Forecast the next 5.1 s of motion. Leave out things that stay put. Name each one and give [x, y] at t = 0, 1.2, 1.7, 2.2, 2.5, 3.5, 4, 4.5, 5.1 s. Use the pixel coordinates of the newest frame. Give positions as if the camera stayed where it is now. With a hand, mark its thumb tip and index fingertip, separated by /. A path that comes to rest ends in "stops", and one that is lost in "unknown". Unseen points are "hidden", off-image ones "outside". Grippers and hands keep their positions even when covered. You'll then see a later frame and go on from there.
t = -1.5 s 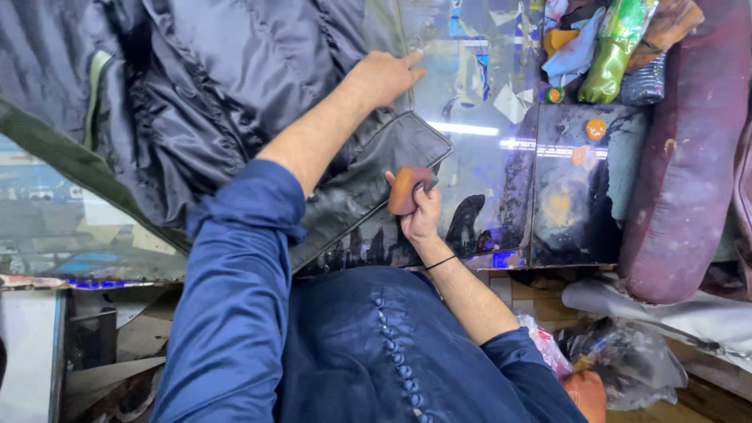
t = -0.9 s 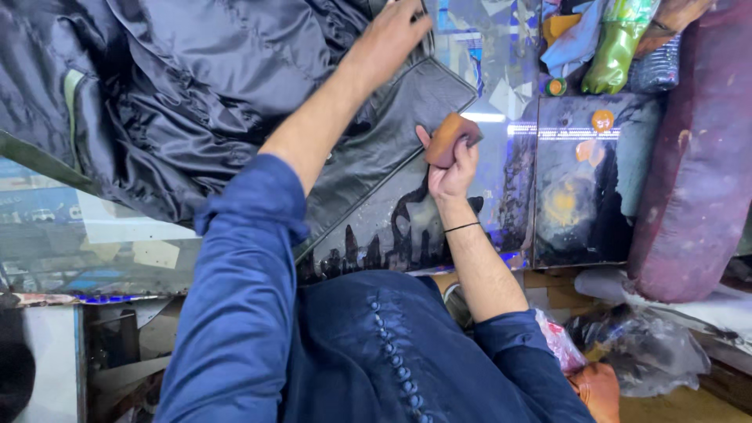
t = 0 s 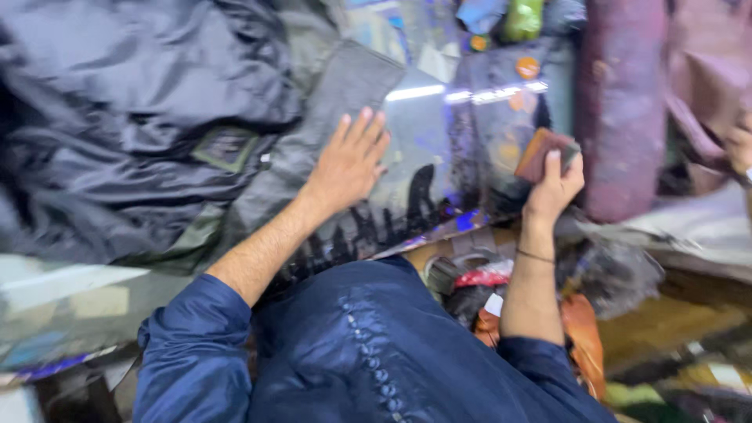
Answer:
dark green leather jacket with satin lining: [165, 106] [199, 129] stops
stained orange-brown sponge: [545, 155] [527, 142] [524, 136] [536, 148] [557, 137] [513, 148] [522, 151] [531, 154] [437, 83]
left hand: [379, 171]/[382, 132] [401, 126]/[399, 86] [401, 126]/[400, 85] [401, 126]/[399, 84] [398, 123]/[397, 84] [362, 118]/[365, 90] [370, 116]/[367, 84] [377, 117]/[383, 88] [375, 90]/[370, 52]
right hand: [549, 153]/[551, 144] [546, 137]/[551, 127] [542, 139]/[539, 127] [535, 147]/[527, 137] [547, 145]/[551, 140] [504, 147]/[528, 135] unknown

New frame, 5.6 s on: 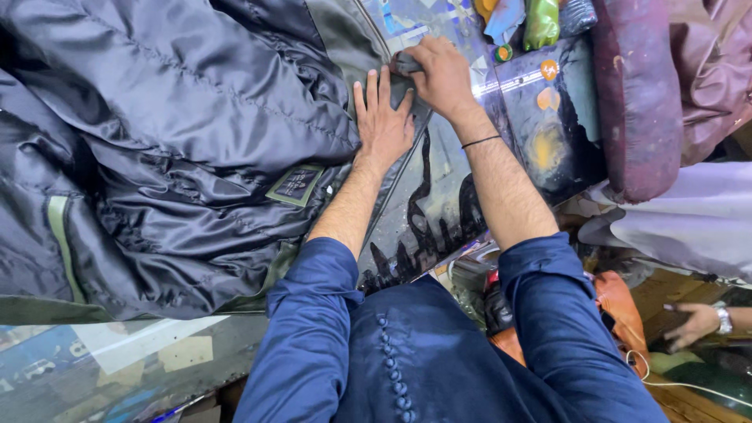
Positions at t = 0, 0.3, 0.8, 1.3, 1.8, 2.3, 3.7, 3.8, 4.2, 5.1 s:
stained orange-brown sponge: [405, 63] [414, 55] [458, 63] [453, 80] [475, 90] [440, 104] [356, 276] [346, 315] [395, 195] [567, 131]
left hand: [413, 119]/[413, 87] [412, 119]/[415, 91] [410, 121]/[413, 95] [410, 121]/[412, 94] [401, 169]/[407, 143] [312, 333]/[313, 317] [313, 329]/[286, 312] [312, 328]/[285, 312] [312, 329]/[286, 312] [289, 331]/[269, 322]
right hand: [407, 64]/[398, 42] [412, 54]/[407, 29] [443, 70]/[455, 51] [448, 82]/[461, 67] [463, 103]/[463, 86] [454, 114]/[450, 96] [375, 275]/[357, 263] [366, 301]/[345, 298] [411, 198]/[391, 196] [565, 123]/[572, 118]

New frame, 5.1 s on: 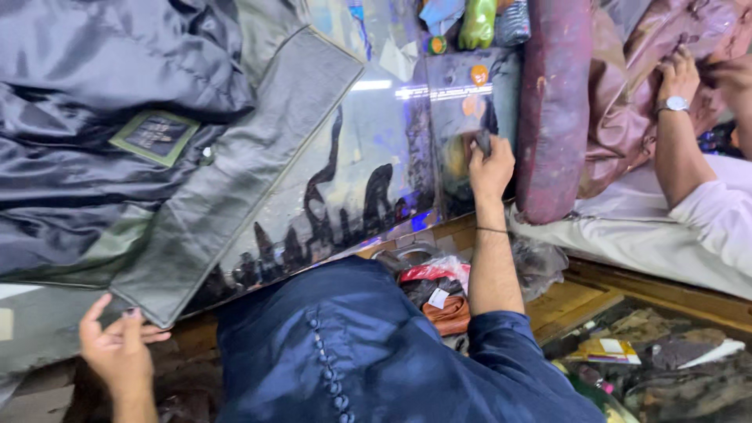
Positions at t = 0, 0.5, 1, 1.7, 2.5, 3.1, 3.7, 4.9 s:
stained orange-brown sponge: [479, 143] [503, 125] [489, 136] [190, 307] [158, 324] [171, 326] [205, 288] [213, 253]
left hand: [136, 311]/[110, 298] [129, 302]/[111, 293] [141, 290]/[119, 274] [83, 293]/[73, 266] [67, 298]/[45, 271] [73, 304]/[51, 276] [64, 306]/[46, 281] [66, 306]/[51, 283]
right hand: [479, 135]/[486, 131] [489, 131]/[497, 123] [480, 144]/[477, 133] [198, 307]/[188, 296] [158, 325]/[151, 310] [182, 334]/[166, 319] [216, 303]/[192, 288] [227, 258]/[210, 252]

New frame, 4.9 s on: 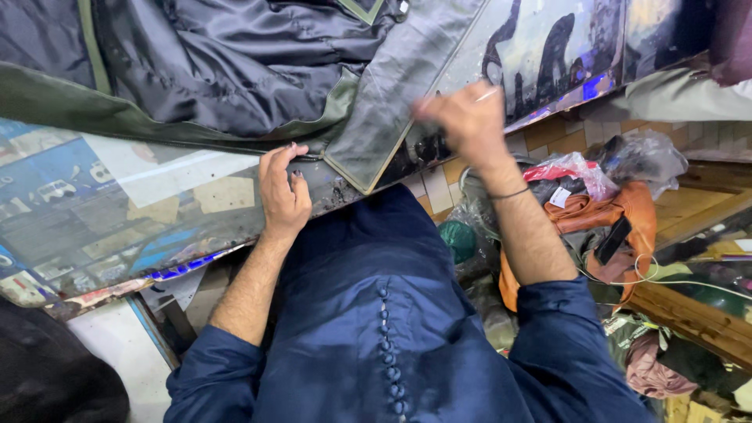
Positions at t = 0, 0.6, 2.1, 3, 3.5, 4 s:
stained orange-brown sponge: [423, 112] [426, 91] outside outside outside outside
left hand: [296, 173]/[294, 146] [288, 172]/[283, 146] [271, 168]/[260, 140] [271, 168]/[257, 149] [267, 179]/[256, 161] [376, 116]/[387, 107]
right hand: [436, 117]/[421, 111] [462, 74]/[447, 70] [507, 6]/[490, 4] outside outside outside

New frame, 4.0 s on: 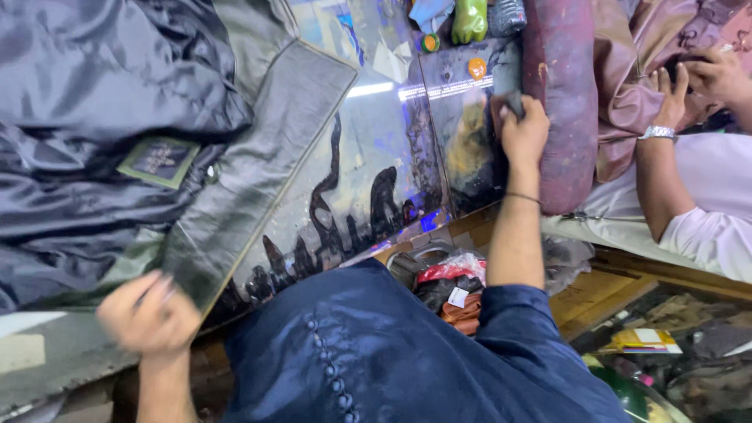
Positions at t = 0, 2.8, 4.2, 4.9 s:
stained orange-brown sponge: [508, 109] hidden [293, 103] [392, 116]
left hand: [159, 284]/[165, 279] [232, 135]/[235, 119] [221, 181]/[224, 160] [226, 150]/[236, 122]

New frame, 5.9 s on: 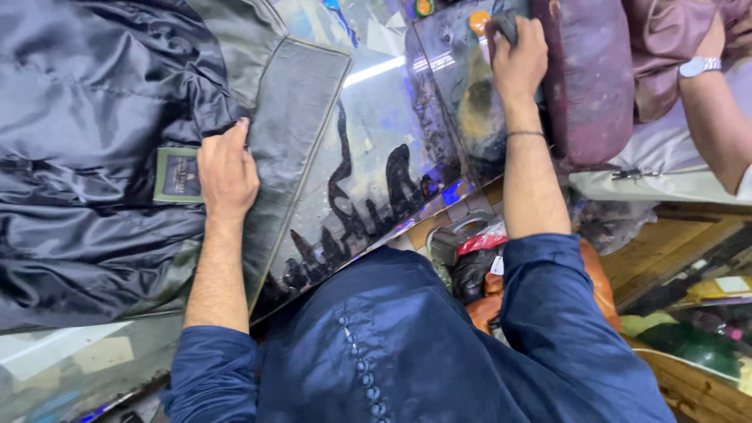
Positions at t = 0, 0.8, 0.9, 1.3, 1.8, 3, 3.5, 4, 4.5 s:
stained orange-brown sponge: [502, 32] [497, 60] [506, 56] [523, 103] [531, 77] [520, 102] [471, 117] [421, 147] [318, 203]
left hand: [244, 150]/[243, 121] [243, 147]/[245, 119] [241, 146]/[244, 119] [241, 150]/[245, 125] [241, 148]/[246, 125] [220, 138]/[215, 117] [235, 129]/[228, 108] [250, 162]/[235, 130] [224, 184]/[215, 151]
right hand: [502, 32]/[511, 20] [500, 61]/[504, 52] [505, 66]/[508, 56] [523, 112]/[526, 101] [523, 90]/[525, 78] [524, 113]/[525, 100] [476, 124]/[479, 111] [415, 151]/[420, 145] [319, 201]/[319, 188]

